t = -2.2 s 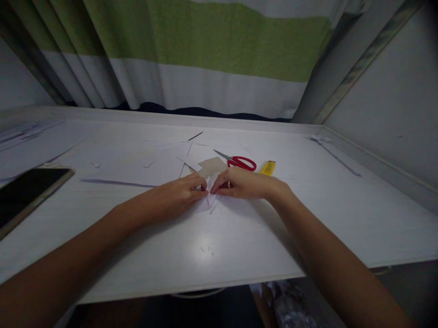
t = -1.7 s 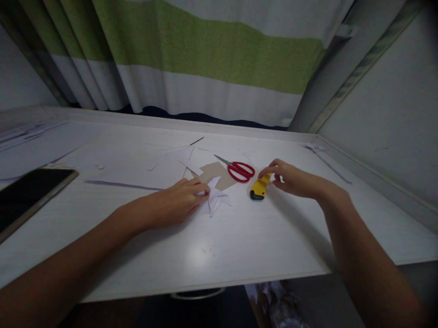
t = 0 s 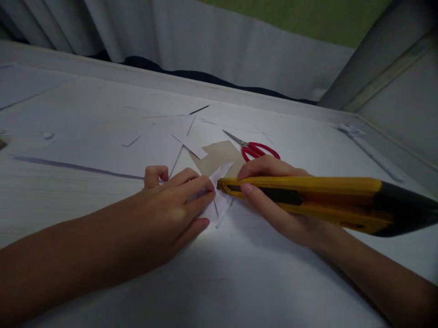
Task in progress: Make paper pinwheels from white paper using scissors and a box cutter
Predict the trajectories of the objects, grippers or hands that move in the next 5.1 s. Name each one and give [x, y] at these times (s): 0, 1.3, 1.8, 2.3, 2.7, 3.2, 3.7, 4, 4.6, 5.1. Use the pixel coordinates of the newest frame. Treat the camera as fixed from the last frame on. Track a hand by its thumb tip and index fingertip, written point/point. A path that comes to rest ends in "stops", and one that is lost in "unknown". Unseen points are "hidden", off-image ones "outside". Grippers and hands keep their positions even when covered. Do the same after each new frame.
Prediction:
yellow box cutter: [322, 200] [260, 214] [272, 217] [322, 183] [340, 132] [240, 184] [239, 162] [236, 158] [240, 184] [238, 182]
white paper pinwheel: [218, 193] hidden [220, 213] [221, 215] [221, 215] [222, 218] [220, 200] [222, 192] [219, 196] [219, 195]
brown cardboard square: [219, 160] [219, 160] [214, 182] [217, 179] [217, 179] [217, 179] [210, 176] [214, 176] stops
right hand: [242, 187]/[240, 182] [237, 198]/[242, 189] [241, 213]/[255, 192] [296, 169]/[271, 168] [281, 158]/[265, 159] [232, 202]/[226, 200] [231, 183]/[229, 183] [230, 177]/[231, 178] [231, 210]/[233, 185] [228, 207]/[233, 185]

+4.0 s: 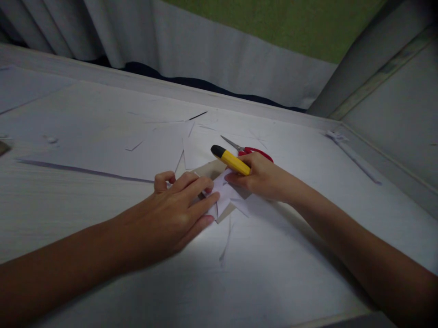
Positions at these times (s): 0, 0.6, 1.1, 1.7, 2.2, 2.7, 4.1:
yellow box cutter: [234, 162] [238, 186] [236, 184] [296, 145] [315, 140] [277, 164] [268, 168]
right hand: [229, 180]/[229, 181] [230, 210]/[231, 187] [227, 207]/[232, 187] [309, 121]/[251, 137] [299, 134]/[284, 130] [266, 156]/[259, 170] [251, 163]/[256, 178]

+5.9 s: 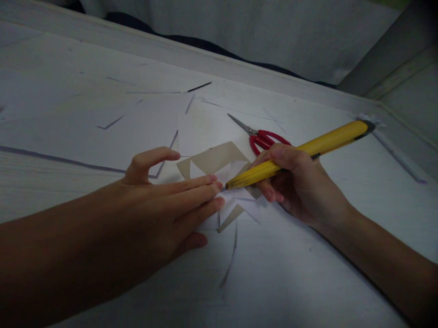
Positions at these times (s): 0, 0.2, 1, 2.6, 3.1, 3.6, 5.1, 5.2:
yellow box cutter: [300, 155] [300, 155] [301, 158] [330, 157] [323, 212] [321, 225] hidden [304, 268]
thin curved paper strip: [231, 257] [231, 257] [231, 257] [231, 257] [231, 257] [231, 257] hidden [237, 282]
right hand: [267, 153]/[279, 173] [268, 151]/[279, 174] [271, 152]/[279, 172] [317, 136]/[295, 157] [292, 193]/[285, 179] [275, 209]/[276, 197] unknown

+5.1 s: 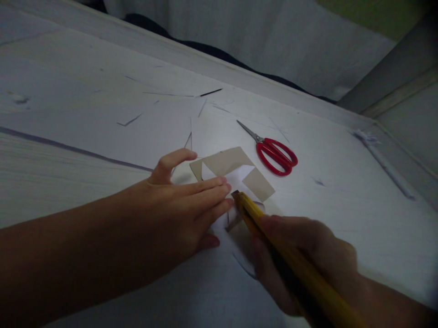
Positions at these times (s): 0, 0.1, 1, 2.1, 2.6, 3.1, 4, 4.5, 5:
yellow box cutter: hidden [311, 264] hidden [277, 275] [354, 231] [333, 200] stops
left hand: [218, 225]/[228, 208] [218, 228]/[227, 209] [218, 230]/[231, 207] [215, 233]/[228, 214] stops

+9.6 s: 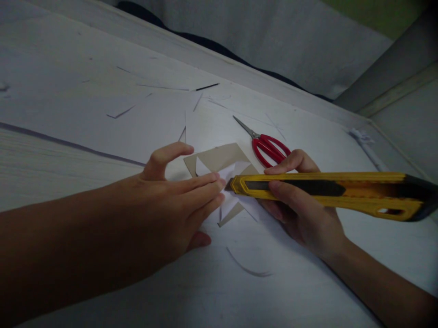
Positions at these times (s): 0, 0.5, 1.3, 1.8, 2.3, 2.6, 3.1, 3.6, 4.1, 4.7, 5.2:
yellow box cutter: [325, 190] [357, 187] [315, 183] stops
white paper pinwheel: [225, 188] [225, 187] [209, 204] [213, 200] [216, 197] [218, 195] [225, 192] [226, 196] [225, 199] [223, 192] [222, 195]
small white stick: hidden hidden hidden outside hidden [226, 96] [225, 175] hidden hidden hidden hidden
left hand: [214, 230]/[227, 203] [209, 241]/[221, 208] [191, 276]/[197, 223] unknown
right hand: [270, 181]/[276, 179] [321, 158]/[313, 134] [225, 57]/[201, 63] outside unknown

